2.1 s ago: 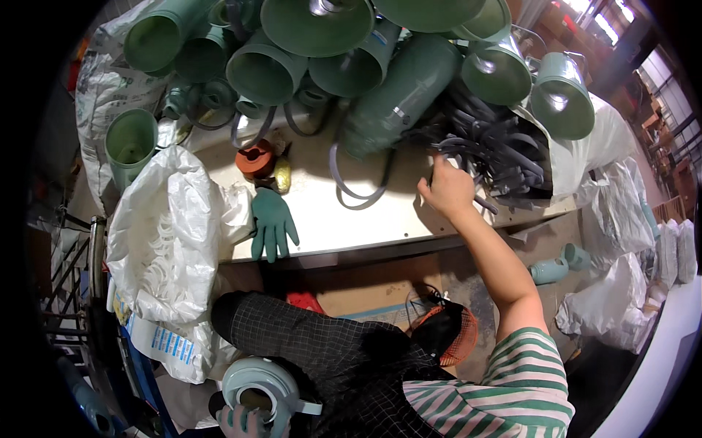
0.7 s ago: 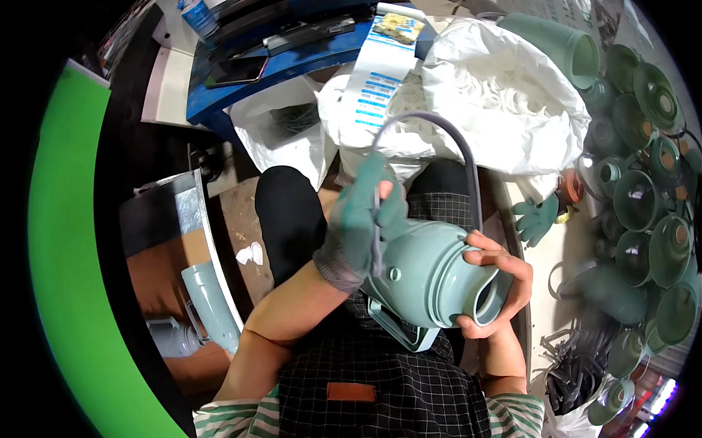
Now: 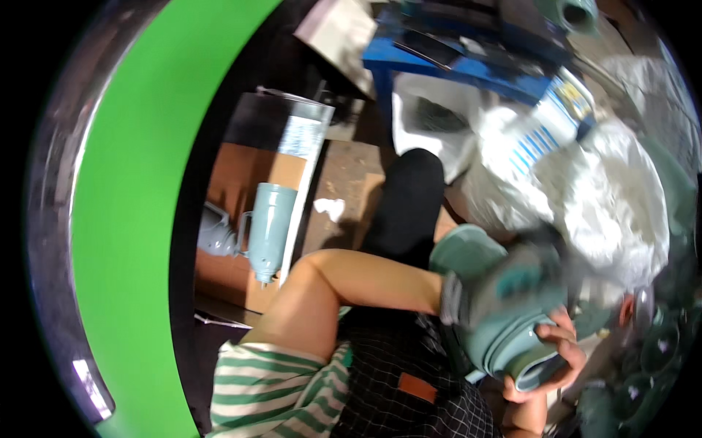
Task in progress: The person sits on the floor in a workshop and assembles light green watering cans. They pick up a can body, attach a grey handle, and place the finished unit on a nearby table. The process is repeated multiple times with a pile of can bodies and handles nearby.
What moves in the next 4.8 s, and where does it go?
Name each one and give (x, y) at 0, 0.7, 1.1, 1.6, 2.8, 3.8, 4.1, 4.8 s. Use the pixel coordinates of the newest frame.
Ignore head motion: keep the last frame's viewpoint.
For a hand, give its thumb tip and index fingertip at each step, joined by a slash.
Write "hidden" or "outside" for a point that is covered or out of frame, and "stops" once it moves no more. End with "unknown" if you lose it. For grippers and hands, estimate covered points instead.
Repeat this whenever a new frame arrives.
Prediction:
light green can body: (499, 312) (450, 291) (445, 295) (446, 291) hidden hidden hidden hidden
grey curved handle: (515, 159) (477, 138) (482, 150) (365, 189) hidden hidden hidden hidden
left hand: (539, 318)/(558, 293) (405, 216)/(436, 211) (467, 313)/(459, 272) (460, 307)/(471, 249) (456, 191)/(458, 170) (456, 243)/(456, 232) (459, 248)/(458, 238) (466, 242)/(470, 229)
right hand: (498, 380)/(563, 340) (555, 270)/(557, 216) (541, 290)/(564, 253) (554, 324)/(584, 264) outside outside (537, 428)/(535, 434) (544, 432)/(539, 434)

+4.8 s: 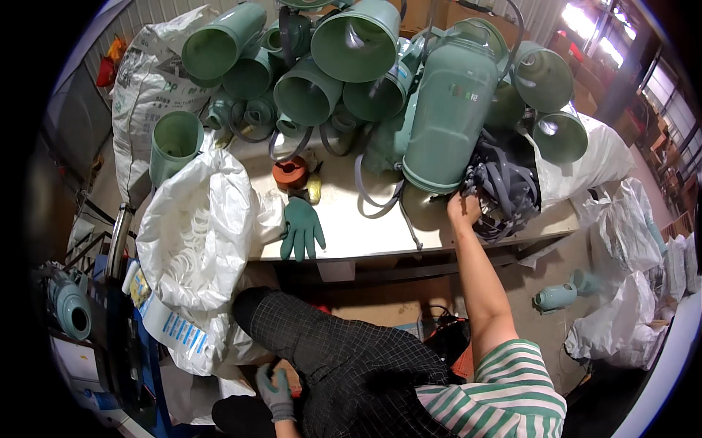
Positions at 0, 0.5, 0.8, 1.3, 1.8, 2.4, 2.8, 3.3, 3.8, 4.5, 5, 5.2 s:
light green can body: (450, 112) (450, 112) (444, 107) (406, 12) (215, 50) stops
grey curved handle: (516, 11) (516, 11) (518, 10) outside hidden hidden hidden hidden hidden hidden hidden (261, 2)
bunch of grey handles: (499, 188) (488, 194) (489, 197) (485, 182) (436, 188) (419, 196) (402, 194) (393, 197) (392, 183) (366, 191) stops
light green can with grey handle: (388, 142) (388, 142) (388, 142) (388, 142) (388, 142) (388, 142) (388, 142) (414, 116) (417, 108) (409, 121) stops
left hand: (278, 370)/(269, 365) (396, 210)/(384, 160) (404, 158)/(401, 113) (397, 9)/outside (467, 243)/(489, 222) (402, 250)/(417, 236) (394, 262)/(408, 239) (350, 178)/(349, 180) (324, 138)/(321, 136) (245, 361)/(227, 352) outside (235, 427)/(228, 420)
right hand: (462, 187)/(468, 189) (448, 201)/(457, 197) (447, 203)/(457, 197) (442, 192)/(446, 181) (409, 194)/(412, 185) (396, 284)/(398, 268) (416, 247)/(423, 236) (417, 246)/(428, 233) (402, 230)/(412, 216) (368, 275)/(372, 257) (320, 175)/(323, 160) (283, 189)/(286, 186)

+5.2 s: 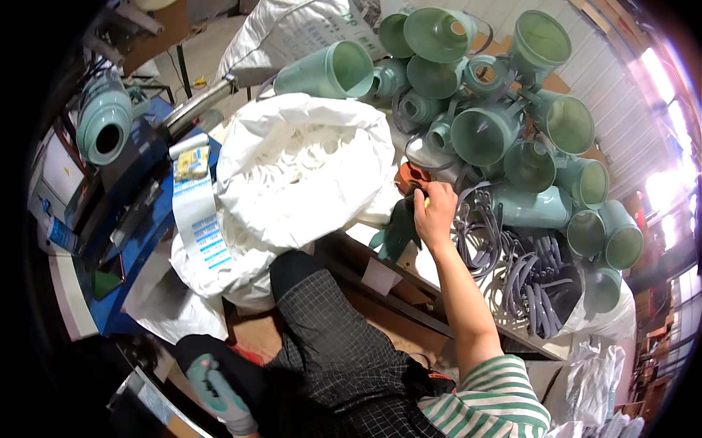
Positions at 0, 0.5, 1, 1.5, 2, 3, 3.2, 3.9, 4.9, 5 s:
green and grey work glove: (397, 230) (322, 288) (249, 341) (268, 319) (277, 334) (284, 299) (286, 301) (285, 322) hidden hidden
left hand: (210, 371)/(205, 360) (256, 370)/(247, 354) (251, 364)/(249, 362) (299, 349)/(292, 357) (295, 353)/(297, 340) (317, 355)/(310, 360) (321, 355)/(311, 361) (331, 372)/(323, 373) (291, 375)/(283, 361) (291, 371)/(287, 361)
right hand: (417, 192)/(422, 192) (264, 389)/(263, 375) (277, 381)/(262, 360) (288, 297)/(260, 307) (279, 345)/(278, 354) (278, 306)/(267, 290) (287, 306)/(277, 291) (277, 309)/(258, 305) (255, 379)/(241, 360) (253, 384)/(235, 360)

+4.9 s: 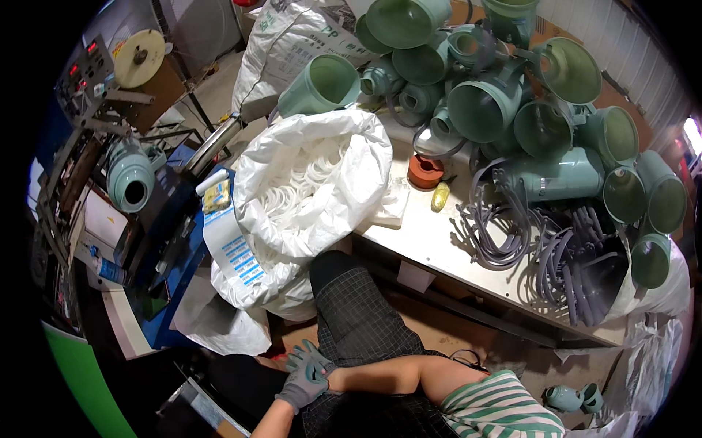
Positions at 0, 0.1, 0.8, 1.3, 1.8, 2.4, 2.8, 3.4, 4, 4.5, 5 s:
light green can body: outside outside outside outside outside (173, 436) (244, 333) (268, 379) (245, 379) (250, 383) (295, 365)
left hand: (325, 377)/(320, 365) (326, 374)/(324, 365) (314, 362)/(308, 360) (340, 370)/(336, 365) (242, 423)/(233, 420) outside (267, 391)/(245, 381) (304, 398)/(284, 385) (276, 397)/(254, 385) (275, 390)/(228, 371) (313, 385)/(267, 359)
right hand: (293, 382)/(281, 365) (288, 386)/(272, 365) (308, 302)/(300, 317) (277, 333)/(272, 329) (284, 335)/(280, 329) (254, 326)/(243, 329) (288, 282)/(277, 248) (276, 392)/(253, 368) (259, 398)/(225, 369) (268, 373)/(231, 339) (298, 223)/(299, 219)

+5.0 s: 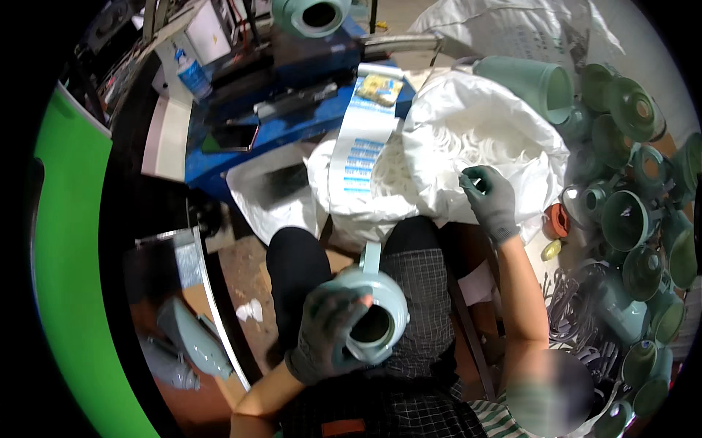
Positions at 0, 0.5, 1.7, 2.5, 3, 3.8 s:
light green can body: (367, 312) (360, 302) (351, 288) (364, 300) (358, 301) (379, 311)
left hand: (378, 345)/(365, 300) (373, 321)/(369, 290) (344, 309)/(336, 281) (353, 284)/(354, 261) (354, 143)/(352, 131) (426, 341)/(429, 334)
right hand: (461, 181)/(461, 177) (392, 286)/(385, 274) (369, 326)/(357, 306) (381, 183)/(383, 168) (367, 152)/(367, 143) (444, 365)/(439, 326)

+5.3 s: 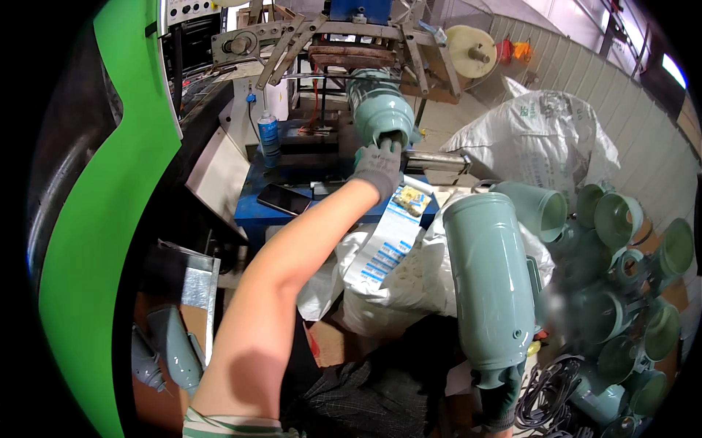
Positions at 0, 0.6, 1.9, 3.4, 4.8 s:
light green can body: (490, 285) (373, 127) (367, 136) hidden hidden
light green can body: (381, 109) (320, 352) (379, 376) (402, 362) (380, 387)
grey curved handle: hidden hidden (562, 376) (375, 225) (409, 298)
left hand: (402, 179)/(396, 150) (326, 380)/(319, 366) (329, 400)/(338, 388) (349, 288)/(358, 296) (376, 323)/(382, 324)
right hand: (515, 369)/(510, 345) (429, 144)/(424, 143) (538, 409)/(543, 407) (403, 405)/(440, 366) (380, 419)/(384, 400)

